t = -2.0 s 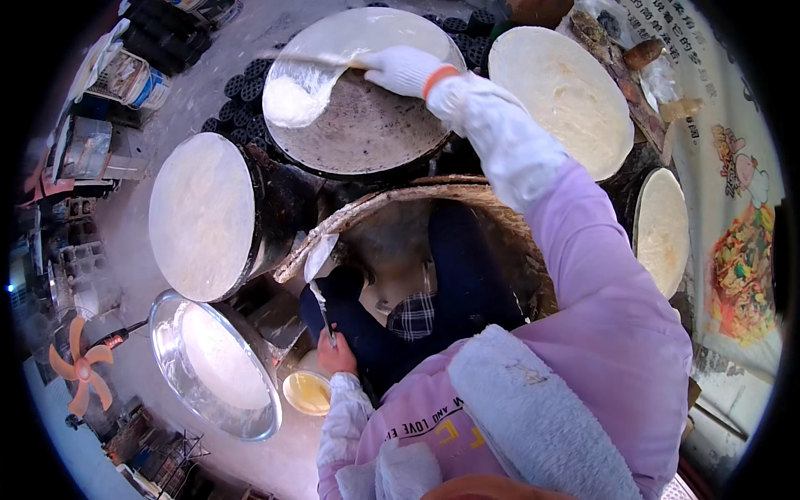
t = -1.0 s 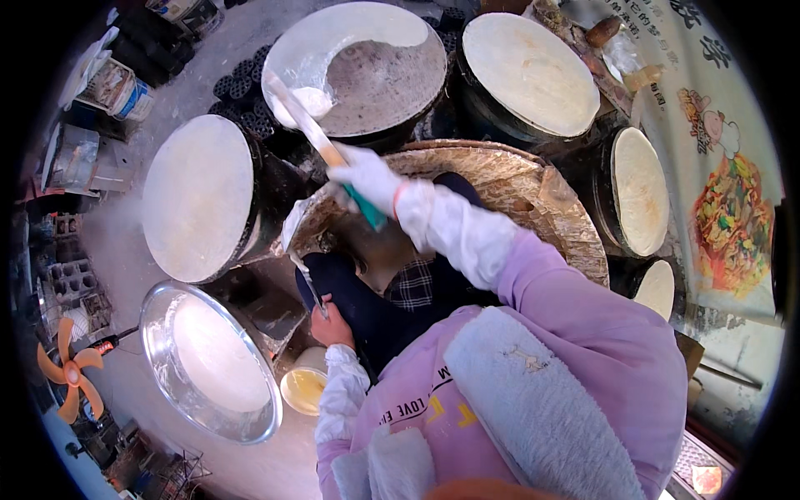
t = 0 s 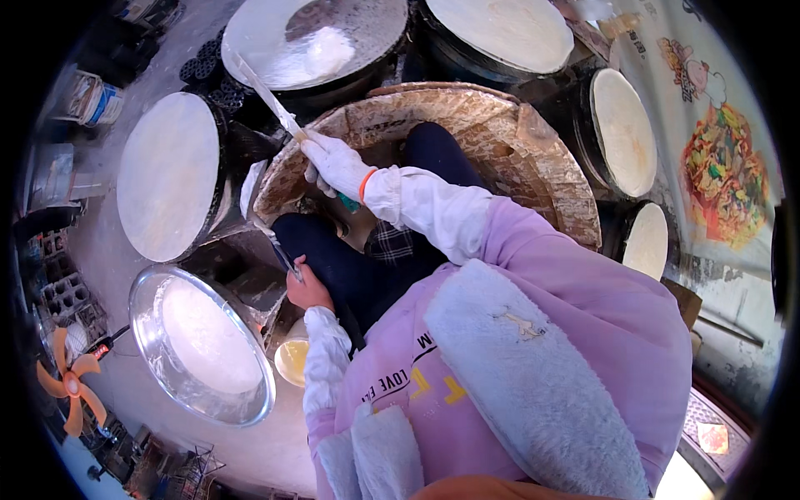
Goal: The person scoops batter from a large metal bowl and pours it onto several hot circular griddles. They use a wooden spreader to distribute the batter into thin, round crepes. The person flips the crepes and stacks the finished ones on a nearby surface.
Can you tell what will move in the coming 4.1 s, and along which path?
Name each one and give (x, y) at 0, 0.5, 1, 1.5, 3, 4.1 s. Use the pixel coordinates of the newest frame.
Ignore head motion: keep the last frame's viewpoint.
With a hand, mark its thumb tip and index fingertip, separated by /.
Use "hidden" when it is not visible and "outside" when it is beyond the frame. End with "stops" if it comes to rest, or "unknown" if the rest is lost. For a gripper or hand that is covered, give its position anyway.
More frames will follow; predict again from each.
metal ladle: (265, 230) (274, 203) (278, 197) (276, 197) (248, 195) (267, 71)
wooden spreader with green handle: (290, 125) (360, 127) (415, 90) (407, 27) (398, 30) (381, 57)
left hand: (300, 264)/(302, 257) (305, 247)/(306, 241) (309, 242)/(311, 238) (308, 243)/(309, 240) (253, 254)/(275, 235) (274, 85)/(283, 93)
right hand: (312, 140)/(304, 135) (382, 136)/(371, 120) (440, 108)/(426, 94) (415, 52)/(417, 36) (394, 65)/(390, 41) (392, 88)/(384, 71)

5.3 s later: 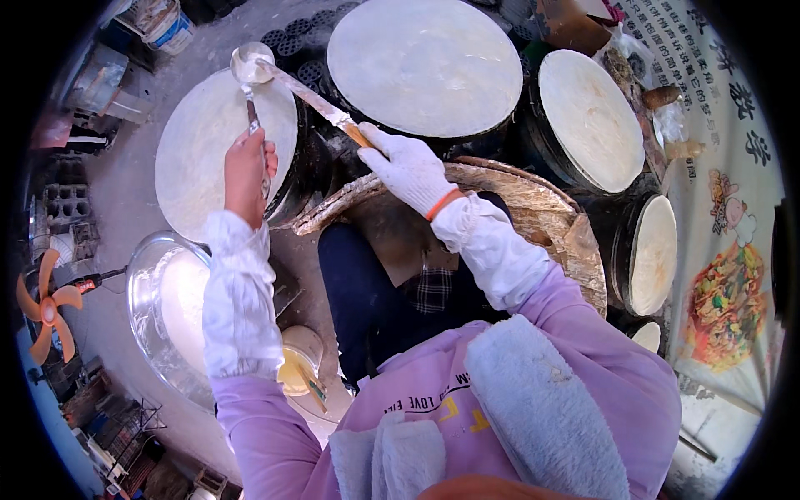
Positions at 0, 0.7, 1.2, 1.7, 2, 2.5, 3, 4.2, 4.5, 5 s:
metal ladle: (251, 110) (194, 139) (211, 93) (161, 147) (184, 179) (555, 271) (602, 210) (593, 158) (615, 178) (619, 184)
wooden spreader with green handle: (340, 120) (313, 123) (262, 106) (247, 122) (344, 88) (563, 328) (563, 260) (564, 205) (584, 222) (591, 225)
thin round crepe: (591, 120) (591, 120) (591, 120) (591, 120) (591, 120) (591, 120) (591, 120) (670, 250) (649, 256) (647, 256)
left hand: (258, 130)/(268, 135) (198, 146)/(209, 140) (221, 105)/(226, 111) (157, 163)/(168, 149) (183, 215)/(203, 190) (514, 307)/(527, 297) (575, 251)/(578, 227) (567, 205)/(569, 180) (593, 214)/(593, 193) (606, 210)/(600, 195)
right hand: (365, 154)/(368, 129) (335, 153)/(339, 129) (277, 128)/(284, 122) (268, 139)/(274, 132) (363, 129)/(366, 109) (557, 354)/(535, 362) (616, 260)/(603, 260) (673, 297)/(671, 295) (641, 300)/(646, 304) (652, 296)/(651, 306)

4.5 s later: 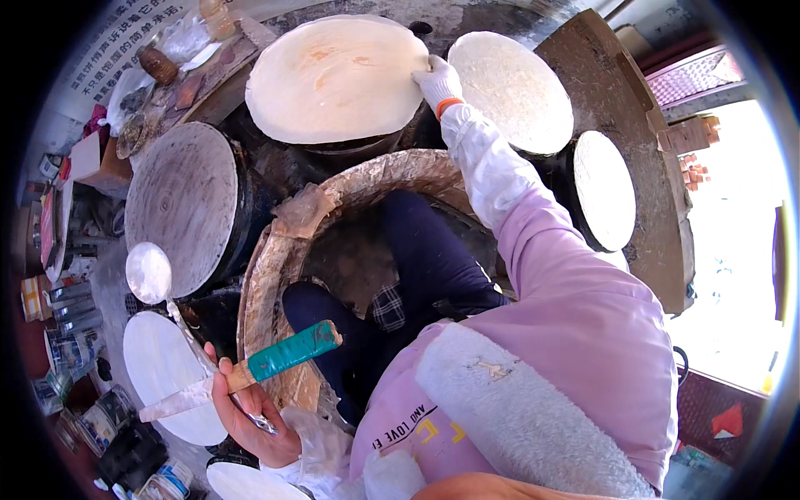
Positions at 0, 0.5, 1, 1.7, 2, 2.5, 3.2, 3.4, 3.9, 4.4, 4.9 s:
metal ladle: (188, 335) (194, 301) (208, 302) (316, 229) (321, 231) (320, 242) outside outside (396, 498) (427, 482) (420, 482)
wooden spreader with green handle: (240, 374) (243, 345) (249, 342) (309, 298) (312, 314) (337, 325) (351, 498) (358, 493) (366, 496) (379, 499) outside
thin round crepe: (338, 80) (344, 74) (350, 70) (680, 296) (606, 325) (619, 321) hidden hidden hidden hidden hidden
left hand: (226, 387)/(212, 359) (219, 350)/(215, 322) (241, 344)/(232, 314) (293, 299)/(305, 269) (309, 304)/(310, 269) (333, 349)/(332, 302) outside/(383, 494) (430, 493)/(426, 488) (412, 495)/(415, 492) (442, 484)/(448, 481) (426, 480)/(426, 480)
right hand: (413, 72)/(423, 60) (413, 50)/(431, 46) (422, 29)/(417, 33) (675, 310)/(672, 315) (579, 334)/(579, 333) (569, 293)/(576, 287) (383, 477)/(359, 478) (374, 479)/(368, 476) (368, 493)/(357, 489) (375, 494)/(374, 491) outside

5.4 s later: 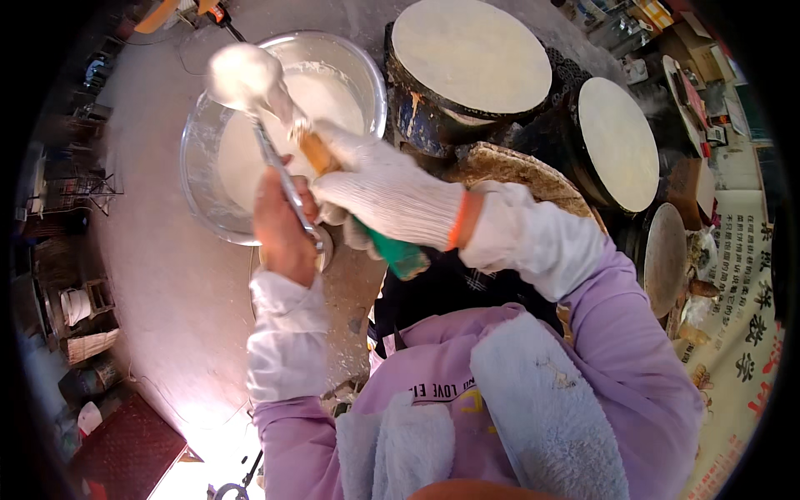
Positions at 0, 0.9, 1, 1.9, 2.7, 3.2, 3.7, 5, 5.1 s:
metal ladle: (270, 152) (163, 150) (154, 140) (555, 92) (676, 283) (733, 233) (620, 223) (554, 227) (556, 226)
wooden spreader with green handle: (319, 152) (389, 109) (383, 99) (632, 244) (663, 320) (649, 315) (663, 316) (668, 294) (669, 282)
left hand: (276, 172)/(293, 162) (147, 206)/(169, 175) (146, 197)/(167, 166) (506, 116)/(521, 116) (663, 289)/(660, 286) (709, 234)/(720, 226) (591, 248)/(581, 249) (528, 240)/(526, 241) (530, 241)/(529, 241)
right hand: (326, 193)/(312, 165) (422, 164)/(409, 120) (422, 163)/(409, 116) (614, 283)/(621, 255) (651, 330)/(653, 325) (641, 314)/(644, 314) (653, 316)/(657, 318) (663, 301)/(664, 299) (663, 289)/(664, 285)

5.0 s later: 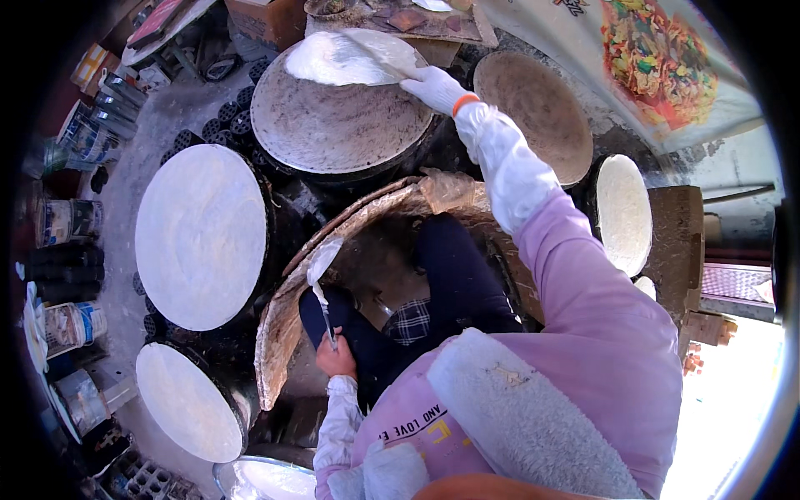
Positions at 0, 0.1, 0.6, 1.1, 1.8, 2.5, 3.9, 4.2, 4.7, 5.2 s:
metal ladle: (318, 290) (317, 290) (319, 297) (311, 311) (311, 305) (288, 320) (298, 287) (304, 281) (313, 271) (318, 271)
wooden spreader with green handle: (390, 69) (370, 72) (356, 66) (335, 65) (383, 141) (346, 183) (366, 224) (434, 160) (433, 198) (451, 172)
left hand: (337, 336)/(339, 331) (337, 335)/(339, 330) (337, 341)/(338, 335) (336, 351)/(335, 343) (338, 347)/(338, 339) (323, 355)/(327, 347) (332, 335)/(335, 329) (334, 329)/(336, 324) (339, 323)/(341, 318) (342, 321)/(343, 318)
right hand: (402, 83)/(401, 72) (382, 87)/(377, 76) (376, 78)/(370, 67) (350, 72)/(348, 59) (418, 162)/(402, 150) (335, 206)/(336, 185) (385, 247)/(374, 231) (452, 184)/(435, 167) (460, 216)/(439, 197) (470, 189)/(455, 171)

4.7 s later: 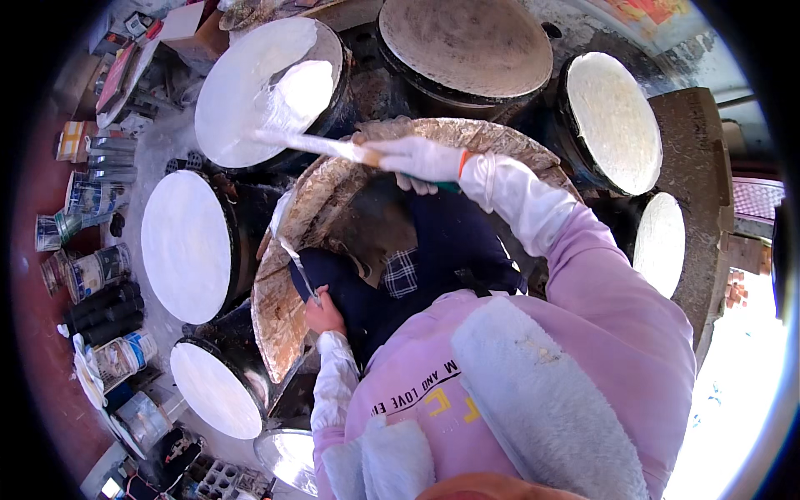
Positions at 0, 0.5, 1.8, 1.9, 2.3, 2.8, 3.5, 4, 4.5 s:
metal ladle: (289, 249) (294, 247) (289, 246) (282, 243) (228, 213) (249, 158) (201, 223) (265, 216) (492, 69)
wooden spreader with green handle: (356, 152) (376, 121) (359, 63) (351, 69) (337, 50) (342, 115) (296, 84) (444, 116) (599, 159)
left hand: (321, 291)/(325, 286) (324, 290)/(328, 286) (323, 291)/(327, 287) (320, 288)/(324, 283) (231, 243)/(257, 238) (255, 170)/(265, 166) (191, 242)/(207, 221) (250, 244)/(274, 221) (483, 70)/(495, 81)
right hand: (386, 162)/(366, 149) (399, 131)/(383, 118) (371, 85)/(369, 74) (362, 93)/(361, 79) (343, 66)/(341, 56) (357, 138)/(352, 123) (302, 110)/(296, 97) (473, 156)/(465, 128) (593, 187)/(599, 157)

